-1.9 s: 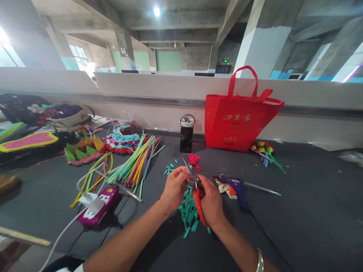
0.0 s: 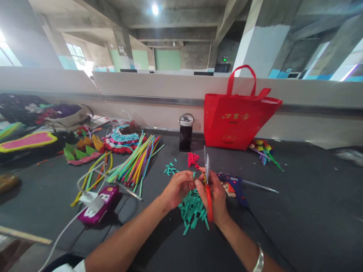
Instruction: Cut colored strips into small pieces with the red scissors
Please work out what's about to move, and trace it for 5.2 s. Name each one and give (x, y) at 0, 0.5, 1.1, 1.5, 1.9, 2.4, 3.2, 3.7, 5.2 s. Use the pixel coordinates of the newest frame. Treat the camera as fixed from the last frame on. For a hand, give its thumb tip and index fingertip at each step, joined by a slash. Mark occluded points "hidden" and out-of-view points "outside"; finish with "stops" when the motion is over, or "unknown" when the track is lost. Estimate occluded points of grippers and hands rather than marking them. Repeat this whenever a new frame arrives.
red-handled scissors: (208, 185) (213, 179) (210, 181) (195, 185) (196, 186) (196, 186) (209, 182) (213, 180) (196, 185)
short teal strip piece: (194, 175) (198, 181) (195, 171) (187, 170) (189, 171) (190, 171) (193, 169) (198, 184) (188, 170)
left hand: (193, 178)/(192, 179) (195, 179)/(196, 180) (194, 176)/(194, 177) (188, 169)/(187, 171) (190, 170)/(189, 172) (190, 170)/(189, 172) (193, 172)/(192, 177) (199, 180)/(199, 182) (190, 171)/(189, 172)
right hand: (199, 182)/(201, 171) (206, 178)/(206, 169) (203, 178)/(204, 169) (196, 188)/(194, 175) (196, 187)/(193, 178) (197, 188)/(192, 178) (203, 180)/(203, 170) (206, 178)/(206, 169) (198, 186)/(195, 174)

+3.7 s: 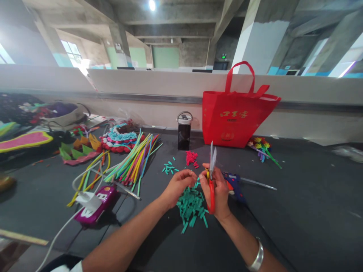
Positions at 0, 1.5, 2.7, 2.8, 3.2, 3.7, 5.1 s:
red-handled scissors: (211, 178) (194, 183) (194, 184) (195, 184) (197, 182) (202, 178) (197, 180)
short teal strip piece: (197, 182) (186, 168) (186, 168) (185, 164) (181, 162) (169, 159) hidden
left hand: (197, 179)/(198, 180) (188, 169)/(187, 171) (187, 169)/(187, 170) (185, 168)/(185, 169) (184, 165)/(182, 171) (168, 161)/(168, 162) (184, 164)/(184, 166)
right hand: (204, 176)/(205, 167) (196, 185)/(193, 173) (196, 186)/(192, 176) (196, 185)/(192, 180) (197, 183)/(194, 173) (200, 178)/(199, 170) (197, 180)/(196, 168)

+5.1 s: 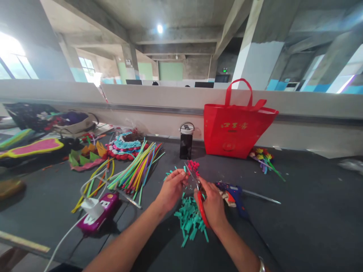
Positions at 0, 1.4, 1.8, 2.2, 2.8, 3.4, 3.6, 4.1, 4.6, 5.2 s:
red-handled scissors: (199, 190) (196, 193) (195, 193) (196, 193) (204, 190) (211, 187) (212, 187) (200, 191) (195, 194) (196, 194)
short teal strip piece: (185, 169) (188, 177) (189, 177) (190, 177) (189, 176) (198, 188) (199, 187) (189, 173) (187, 177) (188, 178)
left hand: (186, 173)/(186, 175) (191, 178)/(191, 181) (190, 178)/(190, 182) (192, 180)/(191, 182) (190, 180)/(190, 185) (195, 187)/(196, 188) (199, 192)/(199, 191) (190, 177)/(189, 180) stops
right hand: (199, 190)/(197, 177) (200, 195)/(194, 182) (199, 196)/(193, 183) (199, 196)/(193, 183) (200, 188)/(199, 179) (205, 185)/(205, 176) (206, 185)/(205, 176) (200, 192)/(198, 181) (199, 197)/(195, 182) (198, 196)/(193, 185)

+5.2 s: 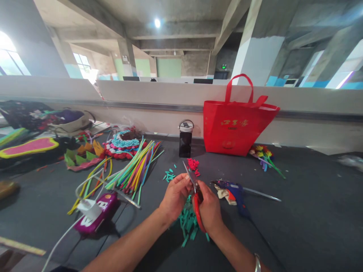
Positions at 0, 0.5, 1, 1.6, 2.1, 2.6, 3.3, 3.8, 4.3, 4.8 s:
red-handled scissors: (196, 193) (196, 194) (196, 193) (207, 188) (212, 188) (211, 186) (197, 192) stops
short teal strip piece: (188, 177) (189, 177) (189, 178) (193, 176) (199, 191) (199, 190) (188, 175) stops
left hand: (189, 178)/(190, 182) (190, 177)/(191, 182) (192, 180)/(191, 184) (194, 180)/(193, 184) (197, 185)/(198, 188) (201, 191)/(199, 192) (189, 179)/(189, 181) stops
right hand: (199, 195)/(193, 184) (198, 195)/(192, 183) (198, 194)/(194, 181) (202, 187)/(202, 177) (204, 186)/(205, 176) (204, 185)/(205, 175) (198, 194)/(195, 180) (201, 195)/(195, 181) stops

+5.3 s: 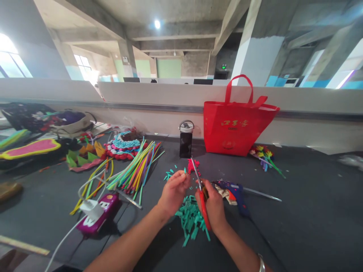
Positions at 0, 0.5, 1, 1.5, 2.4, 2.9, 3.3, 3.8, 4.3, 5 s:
red-handled scissors: (201, 190) (198, 193) (202, 189) (209, 186) (205, 187) (212, 184) (209, 186) (210, 185) (209, 187) (212, 188)
short teal strip piece: (185, 171) (183, 169) (172, 170) hidden hidden hidden hidden hidden hidden hidden
short teal strip piece: hidden hidden hidden hidden (195, 190) (200, 188) (199, 190) (200, 191) (199, 191) (200, 184)
left hand: (187, 176)/(185, 180) (184, 173)/(184, 179) (172, 172)/(172, 171) (191, 191)/(194, 190) (195, 193)/(195, 194) (198, 190)/(198, 188) (198, 192)/(198, 193) (199, 192)/(198, 195) (198, 195)/(198, 196) (198, 186)/(197, 188)
right hand: (200, 192)/(197, 182) (198, 193)/(197, 182) (201, 189)/(200, 181) (207, 186)/(205, 177) (198, 188)/(197, 180) (203, 183)/(203, 177) (202, 185)/(202, 177) stops

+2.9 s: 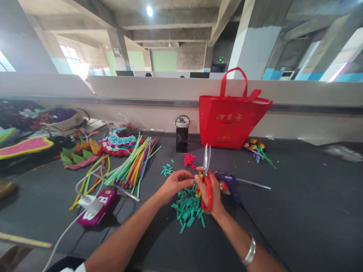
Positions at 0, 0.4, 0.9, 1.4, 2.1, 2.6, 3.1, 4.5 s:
red-handled scissors: (206, 177) (203, 178) (204, 178) (203, 179) (206, 180) (205, 182) (192, 186) (192, 186)
short teal strip piece: (195, 181) (194, 183) (195, 183) (194, 183) (195, 176) (190, 173) (184, 167) (186, 172)
left hand: (193, 182)/(193, 181) (193, 184)/(193, 185) (194, 185)/(193, 187) (193, 187)/(193, 188) (193, 178)/(192, 181) (189, 179)/(188, 180) (185, 173)/(185, 173) (187, 175)/(186, 174)
right hand: (197, 176)/(198, 170) (197, 177)/(197, 170) (199, 176)/(199, 169) (198, 177)/(198, 170) (198, 179)/(199, 171) (199, 179)/(198, 171) (194, 187)/(189, 174) (194, 188)/(187, 178)

